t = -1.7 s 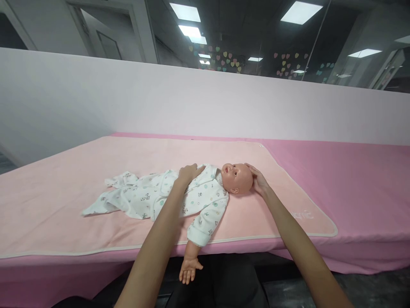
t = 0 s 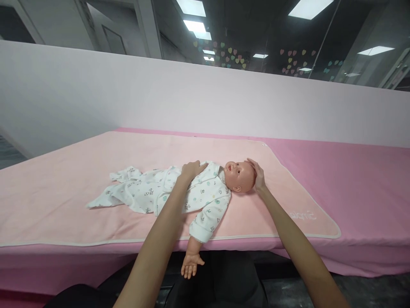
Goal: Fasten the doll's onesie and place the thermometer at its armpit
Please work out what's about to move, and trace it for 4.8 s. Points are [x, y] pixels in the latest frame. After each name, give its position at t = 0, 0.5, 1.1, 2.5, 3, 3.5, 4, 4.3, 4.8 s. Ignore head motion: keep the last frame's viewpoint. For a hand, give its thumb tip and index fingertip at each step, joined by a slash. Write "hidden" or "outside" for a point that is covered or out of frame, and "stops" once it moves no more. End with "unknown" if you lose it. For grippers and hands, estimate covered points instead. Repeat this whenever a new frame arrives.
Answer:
clear pen-like thermometer with blue tip: hidden hidden hidden hidden [212, 139] [211, 124] [213, 128] [214, 126] [247, 199]
left hand: [208, 164]/[200, 167] [208, 164]/[200, 167] [204, 162]/[202, 162] [203, 158]/[205, 163] [203, 159]/[206, 163] [206, 161]/[206, 163] [208, 164]/[206, 164] stops
right hand: [254, 162]/[248, 160] [252, 163]/[246, 162] [250, 164]/[245, 164] [217, 164]/[212, 162] [227, 133]/[223, 132] [234, 122]/[233, 118] [235, 121]/[231, 116] [240, 118]/[237, 113] [265, 199]/[264, 197]

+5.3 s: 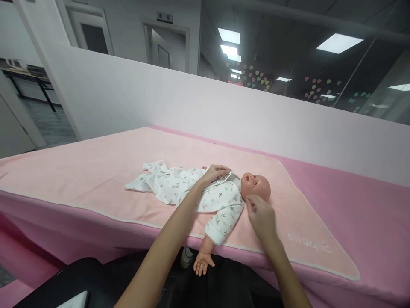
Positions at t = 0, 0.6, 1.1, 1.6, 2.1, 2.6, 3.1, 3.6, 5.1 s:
left hand: [230, 172]/[230, 172] [230, 180]/[232, 179] [231, 182]/[233, 179] [230, 183]/[231, 180] [231, 182]/[230, 179] [231, 182]/[229, 179] [230, 182]/[228, 179] [230, 180]/[230, 178] [226, 173]/[228, 172]
right hand: [250, 199]/[243, 198] [234, 184]/[228, 180] [232, 183]/[229, 178] [231, 184]/[229, 178] [232, 186]/[231, 177] [234, 183]/[232, 177] [235, 182]/[233, 176] [234, 182]/[232, 175] [226, 185]/[220, 184]

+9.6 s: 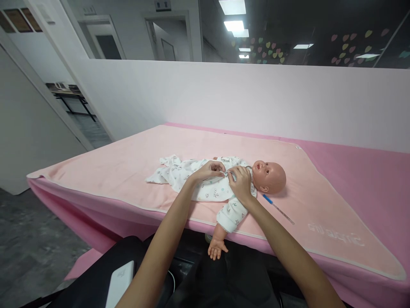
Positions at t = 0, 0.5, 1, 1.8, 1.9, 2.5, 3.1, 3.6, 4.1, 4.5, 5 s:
left hand: [226, 176]/[224, 174] [227, 176]/[226, 174] [226, 176]/[225, 175] [228, 177]/[226, 175] [228, 177]/[226, 175] [218, 181]/[220, 173] [211, 178]/[214, 167] [208, 171]/[211, 165] [211, 178]/[213, 170] stops
right hand: [229, 172]/[228, 174] [230, 172]/[228, 173] [230, 172]/[228, 174] [231, 172]/[228, 174] [231, 173]/[229, 174] [232, 173]/[230, 173] [228, 174]/[225, 173] [212, 177]/[211, 177] stops

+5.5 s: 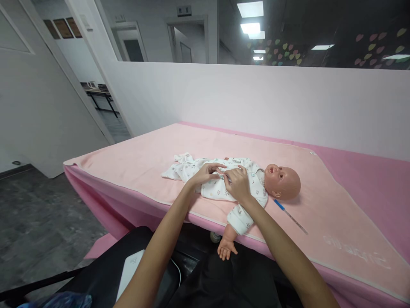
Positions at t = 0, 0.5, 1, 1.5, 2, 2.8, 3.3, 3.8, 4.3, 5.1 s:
left hand: [222, 177]/[227, 168] [223, 176]/[228, 166] [224, 177]/[226, 169] [222, 176]/[222, 176] [224, 179]/[225, 176] [224, 176]/[224, 168] [220, 171]/[221, 165] [222, 173]/[220, 171] [226, 179]/[226, 177] [224, 168]/[222, 169]
right hand: [225, 175]/[224, 176] [226, 174]/[224, 175] [226, 174]/[224, 176] [226, 174]/[224, 175] [228, 173]/[225, 176] [228, 173]/[226, 174] [231, 172]/[227, 172] [232, 171]/[229, 172] [232, 171]/[229, 172] [285, 213]/[278, 207]

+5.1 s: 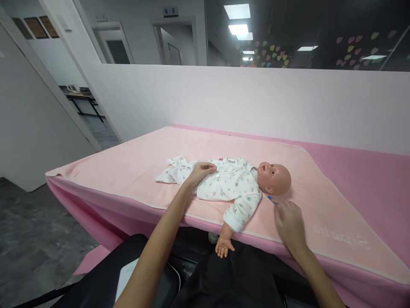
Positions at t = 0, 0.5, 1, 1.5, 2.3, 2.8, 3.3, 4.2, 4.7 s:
clear pen-like thermometer with blue tip: [280, 207] [295, 209] [289, 206] [287, 195] [286, 191] [279, 198] [276, 202] [282, 207] hidden
left hand: [218, 169]/[217, 170] [215, 166]/[214, 168] [215, 165]/[214, 168] [214, 165]/[215, 168] [214, 165]/[214, 168] [214, 165]/[214, 167] [214, 166]/[215, 168] [218, 167]/[219, 168] [249, 174]/[251, 173]
right hand: [278, 208]/[271, 203] [304, 208]/[303, 210] [286, 203]/[287, 208] [283, 194]/[285, 203] [289, 187]/[291, 194] [283, 187]/[285, 192] [283, 192]/[280, 196] [284, 210]/[275, 206] unknown

